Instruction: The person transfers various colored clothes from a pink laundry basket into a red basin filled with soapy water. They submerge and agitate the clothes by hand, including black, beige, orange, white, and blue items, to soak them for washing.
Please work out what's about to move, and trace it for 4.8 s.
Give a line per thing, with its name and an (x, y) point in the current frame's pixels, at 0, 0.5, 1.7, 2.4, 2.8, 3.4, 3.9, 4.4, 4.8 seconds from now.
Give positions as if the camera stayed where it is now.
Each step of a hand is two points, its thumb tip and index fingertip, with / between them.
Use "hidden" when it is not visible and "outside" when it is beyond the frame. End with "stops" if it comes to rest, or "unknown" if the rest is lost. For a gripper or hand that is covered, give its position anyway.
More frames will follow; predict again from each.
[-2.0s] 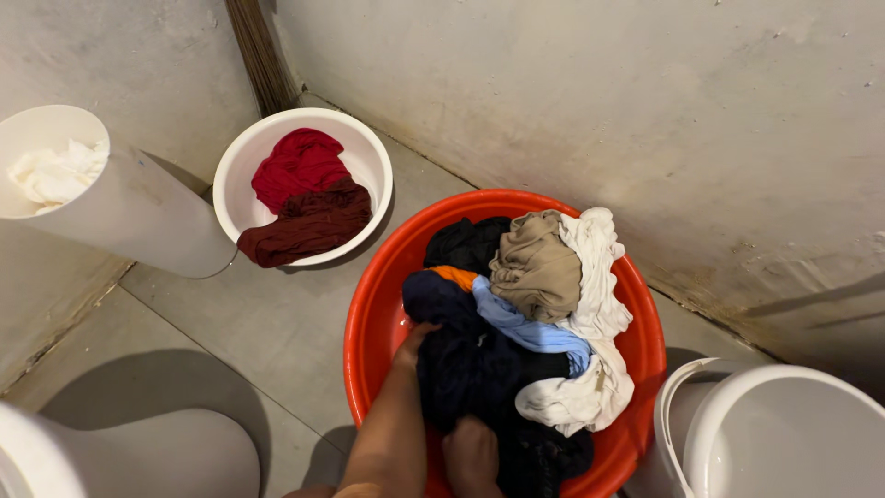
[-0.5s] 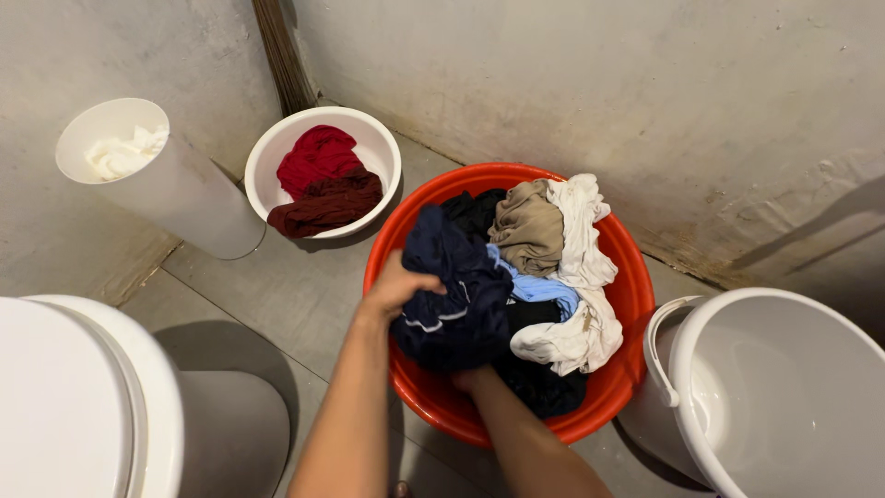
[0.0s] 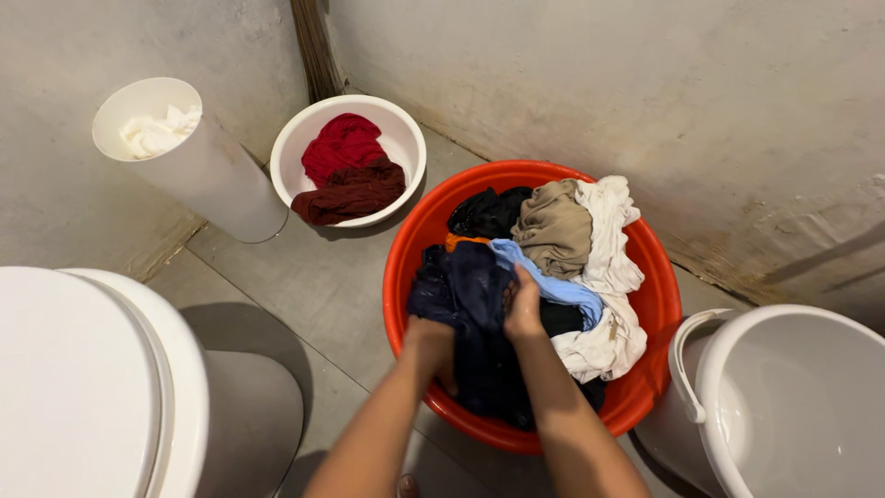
navy blue garment: (463, 304) (449, 287) (468, 293) (462, 263) (455, 261) (481, 291) stops
off-white garment: (603, 346) (603, 346) (603, 346) (603, 346) (603, 346) (585, 345) (625, 302) (623, 315) (613, 335)
left hand: (443, 395)/(435, 359) (461, 351)/(452, 342) (425, 324)/(424, 289) (472, 294)/(438, 262) (461, 288)/(432, 264) (576, 349)/(561, 318) (605, 270)/(602, 258) (604, 335)/(601, 314) (602, 372)/(623, 342)
right hand: (487, 272)/(513, 263) (460, 301)/(482, 267) (478, 397)/(459, 346) (443, 359)/(437, 328) (436, 357)/(429, 327) (703, 489)/(669, 448) outside outside outside

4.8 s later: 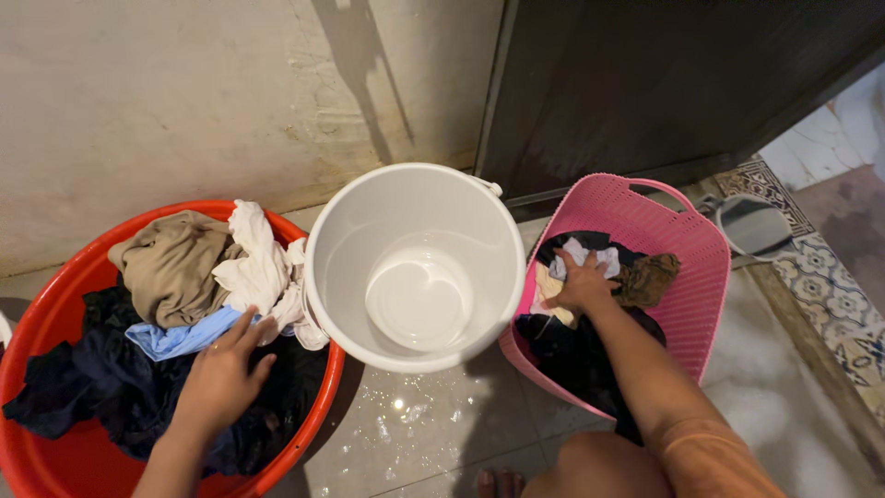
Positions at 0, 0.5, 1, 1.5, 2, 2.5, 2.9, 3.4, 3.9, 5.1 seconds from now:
bunch of cream, lilac and black clothes: (570, 270) (616, 249) (484, 344) (327, 398) (391, 447) outside (343, 468) (111, 435) (35, 477) (35, 477)
brown patterned garment: (647, 278) (647, 278) (647, 278) (647, 278) (647, 278) (647, 278) (647, 278) (647, 278) (609, 279) (508, 370)
left hand: (273, 356)/(271, 317) (284, 293)/(284, 261) (435, 297)/(467, 255) (405, 335)/(374, 296) (455, 345)/(470, 350) (459, 446)/(473, 447) (395, 424)/(408, 419) (105, 376)/(69, 406) (205, 356)/(198, 346) (488, 313)/(509, 305)
right hand: (548, 307)/(559, 250) (620, 245)/(636, 216) (499, 366)/(510, 306) (462, 305)/(447, 275) (380, 459)/(382, 455) outside outside/(320, 493) (553, 240)/(549, 231) (607, 295)/(632, 238) (523, 323)/(519, 276)

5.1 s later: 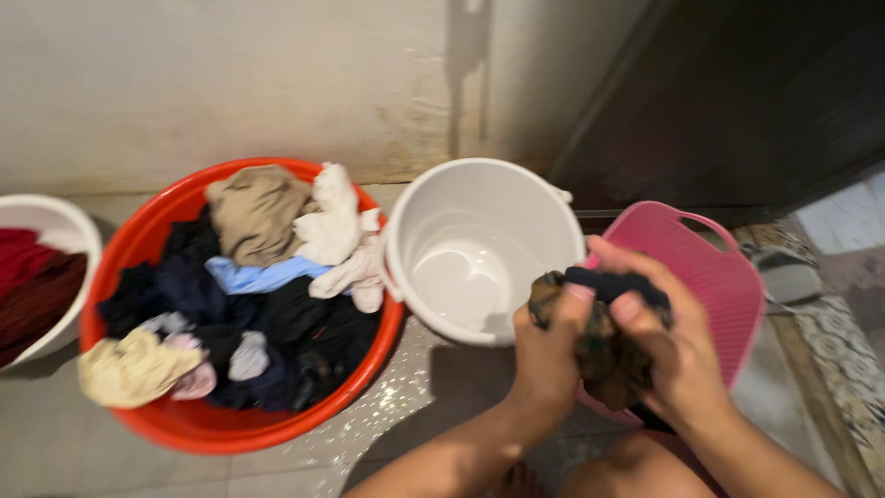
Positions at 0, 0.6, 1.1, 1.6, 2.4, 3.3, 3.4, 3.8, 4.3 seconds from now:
brown patterned garment: (604, 336) (467, 435) (340, 393) (272, 371) (222, 398) stops
blue patterned garment: (560, 339) (560, 339) (560, 339) (571, 344) (584, 349) (673, 287) (650, 292) (518, 368) (488, 388)
left hand: (582, 290)/(594, 291) (537, 387)/(530, 406) (487, 452)/(472, 459) (299, 313)/(271, 336) (410, 317)/(399, 317) (550, 290)/(587, 294) (544, 280)/(597, 293) (525, 347)/(549, 353) (477, 385)/(509, 376)
right hand: (629, 296)/(620, 262) (480, 487)/(476, 482) outside/(412, 494) (538, 339)/(520, 321) (585, 366)/(574, 333) (691, 320)/(726, 300) (667, 328)/(696, 300) (481, 403)/(486, 370) (452, 399)/(466, 391)

